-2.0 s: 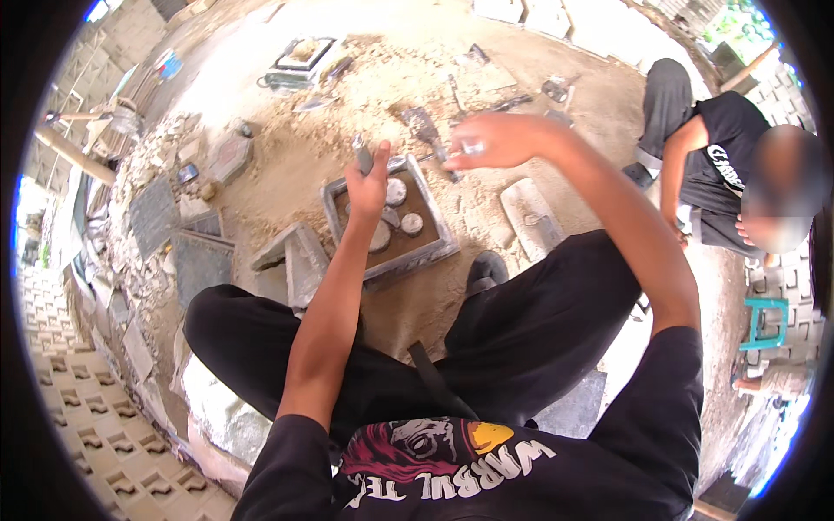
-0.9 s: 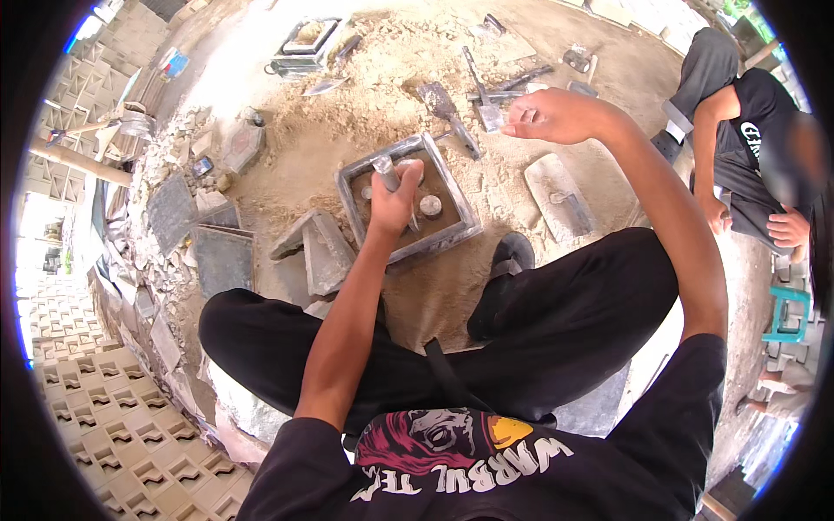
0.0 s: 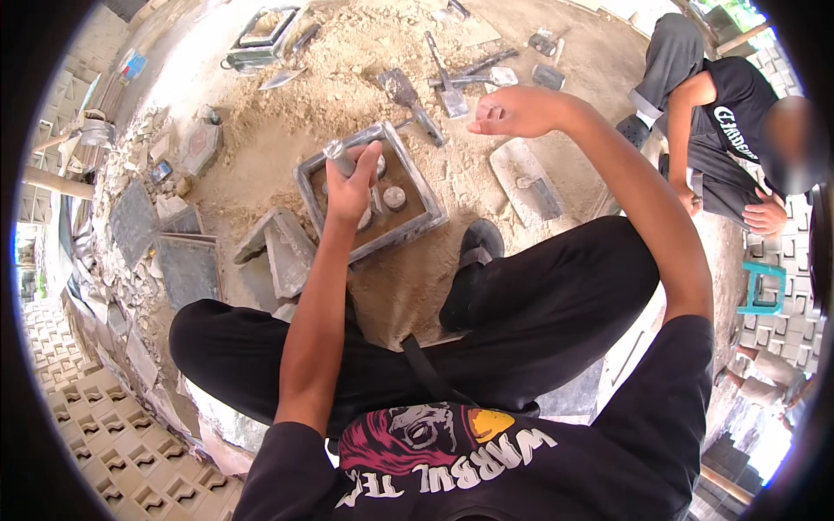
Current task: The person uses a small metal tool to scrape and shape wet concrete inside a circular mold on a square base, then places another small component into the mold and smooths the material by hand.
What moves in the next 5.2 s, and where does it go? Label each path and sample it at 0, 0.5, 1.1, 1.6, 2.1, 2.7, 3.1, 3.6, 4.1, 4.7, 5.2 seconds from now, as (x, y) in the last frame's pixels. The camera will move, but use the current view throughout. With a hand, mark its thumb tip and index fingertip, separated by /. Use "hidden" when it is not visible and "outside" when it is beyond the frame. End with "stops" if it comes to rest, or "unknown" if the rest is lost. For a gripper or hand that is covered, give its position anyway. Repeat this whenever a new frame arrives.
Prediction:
metal hand tamper: (352, 171) (341, 166) (364, 178) (367, 194) (343, 192) (349, 171) (329, 156) (372, 135) (360, 132) stops
left hand: (374, 144)/(367, 176) (359, 135)/(358, 164) (394, 166)/(386, 192) (396, 184)/(394, 200) (356, 163)/(366, 185) (368, 149)/(372, 176) (350, 129)/(349, 154) (393, 116)/(383, 145) (386, 112)/(376, 142) (380, 125)/(371, 150) (384, 118)/(371, 151)
right hand: (473, 132)/(492, 127) (486, 130)/(501, 125) (486, 124)/(498, 120) (486, 118)/(497, 111) (494, 111)/(507, 108) (491, 122)/(503, 118) (494, 126)/(509, 120) (506, 124)/(519, 122) (508, 125)/(522, 125) (498, 121)/(510, 119) (513, 117)/(525, 116)

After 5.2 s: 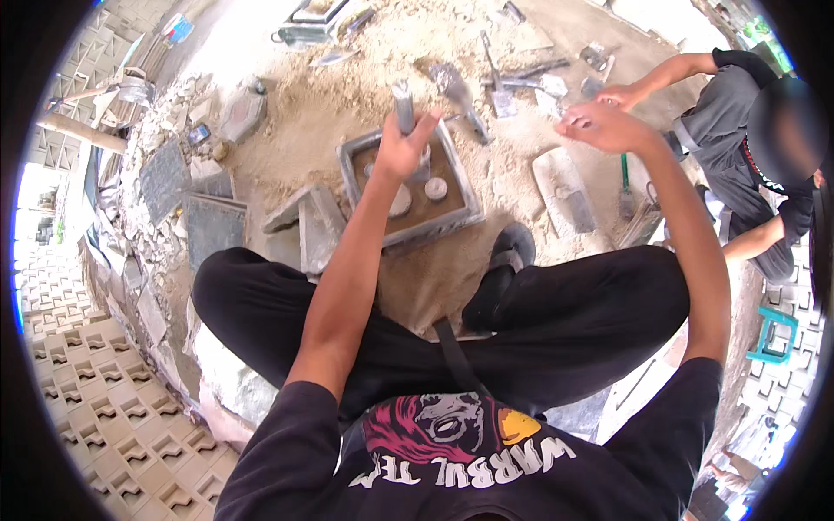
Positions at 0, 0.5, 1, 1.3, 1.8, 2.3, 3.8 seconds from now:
metal hand tamper: (408, 125) (366, 133) (387, 139) (398, 135) (441, 131) (440, 128) (396, 137)
left hand: (436, 109)/(419, 140) (386, 112)/(382, 141) (409, 117)/(404, 144) (419, 114)/(413, 144) (474, 129)/(452, 150) (462, 142)/(447, 147) (340, 153)/(321, 159)
right hand: (561, 127)/(571, 128) (554, 126)/(564, 127) (558, 125)/(568, 127) (559, 126)/(569, 129) (561, 129)/(570, 132) (506, 111)/(509, 80) (363, 94)/(378, 133)

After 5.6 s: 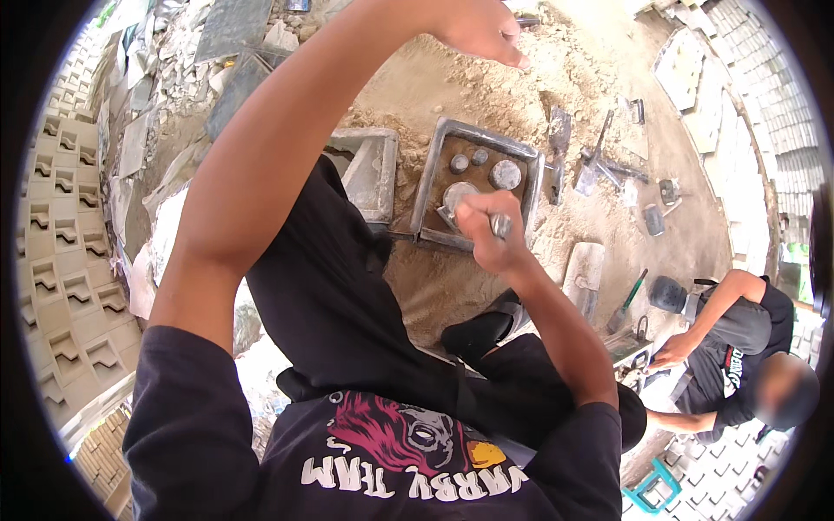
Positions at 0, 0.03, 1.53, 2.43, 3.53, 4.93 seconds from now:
metal hand tamper: (478, 221) (476, 216) (480, 198) (489, 163) (483, 157) (474, 199)
left hand: (512, 62)/(490, 57) (511, 64)/(490, 58) (513, 79)/(498, 69) (468, 23)/(455, 27) (476, 32)/(459, 34) (483, 47)/(471, 47)
right hand: (459, 210)/(480, 234) (458, 206)/(478, 232) (456, 149)/(452, 190) (481, 121)/(474, 164) (455, 115)/(453, 142) (452, 158)/(449, 198)

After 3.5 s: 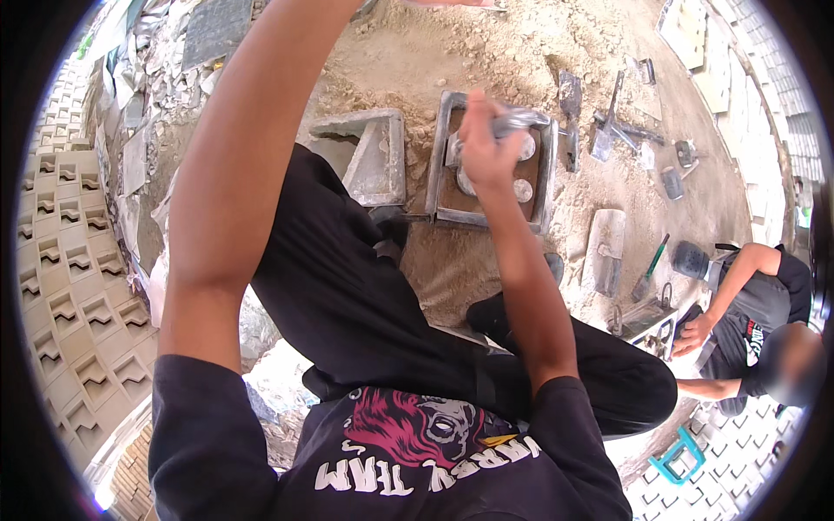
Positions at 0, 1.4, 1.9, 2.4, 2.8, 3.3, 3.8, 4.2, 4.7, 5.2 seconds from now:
metal hand tamper: (493, 133) (488, 178) (503, 179) (480, 166) (487, 173) (505, 130) (501, 87) (494, 86) (505, 76) (496, 61)
left hand: (470, 1)/(451, 4) (479, 16)/(466, 18) (470, 16)/(458, 15) (474, 21)/(463, 20) (476, 20)/(461, 17) (476, 27)/(464, 25) (481, 19)/(466, 14) (484, 7)/(477, 4) outside (468, 4)/(456, 4)
right hand: (458, 90)/(459, 120) (460, 137)/(461, 179) (481, 131)/(474, 177) (452, 127)/(451, 165) (453, 135)/(453, 165) (489, 85)/(481, 132) (496, 38)/(486, 81) (485, 43)/(480, 84) (508, 28)/(494, 70) (482, 16)/(475, 66)

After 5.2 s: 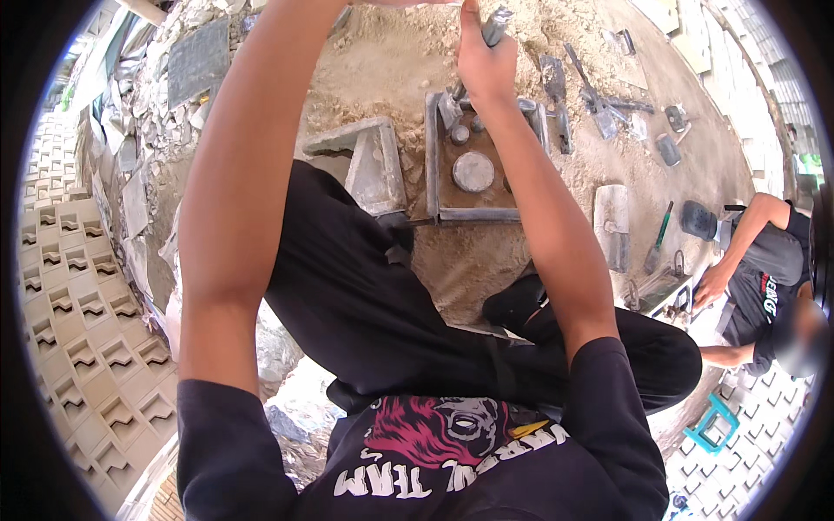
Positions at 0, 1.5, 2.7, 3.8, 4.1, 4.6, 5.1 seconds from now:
metal hand tamper: (480, 55) (487, 76) (537, 75) (480, 84) (476, 87) (481, 102) (485, 124)
left hand: (443, 2)/(432, 4) (465, 13)/(441, 5) (473, 22)/(447, 14) (469, 19)/(446, 10) (452, 10)/(434, 7) (455, 18)/(432, 10) (479, 17)/(461, 19)
right hand: (459, 12)/(460, 62) (452, 55)/(462, 75) (520, 48)/(514, 56) (453, 53)/(465, 73) (444, 57)/(457, 83) (445, 76)/(455, 96) (448, 111)/(460, 124)

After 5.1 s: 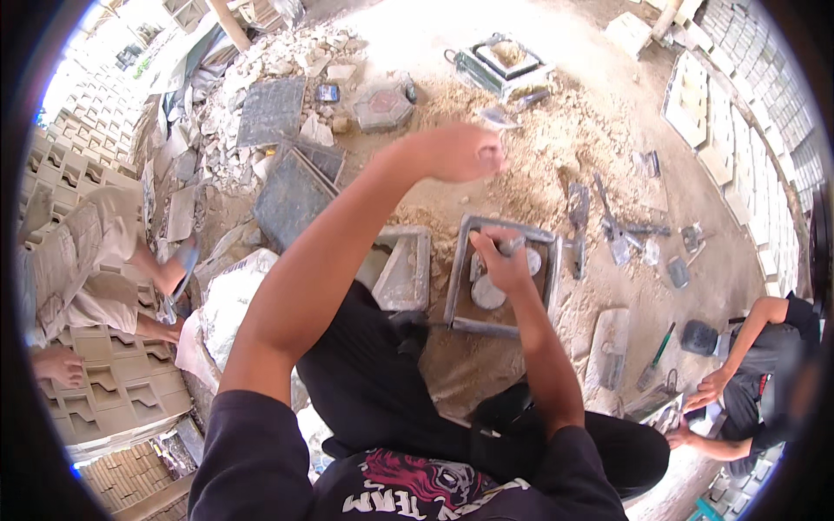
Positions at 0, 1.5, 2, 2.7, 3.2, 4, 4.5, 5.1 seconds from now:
metal hand tamper: (498, 255) (481, 285) (491, 309) (512, 313) (500, 262) (488, 199) (487, 235) (543, 206)
left hand: (505, 166)/(492, 161) (592, 199)/(567, 165) (563, 136)/(560, 134) (548, 214)/(527, 174) (492, 147)/(474, 120) (498, 119)/(482, 98) (537, 140)/(519, 117) (541, 142)/(527, 117)
right hand: (469, 240)/(478, 253) (456, 266)/(464, 284) (464, 292)/(475, 311) (493, 279)/(488, 310) (490, 226)/(482, 259) (467, 179)/(475, 191) (499, 192)/(507, 184) (529, 189)/(532, 201)

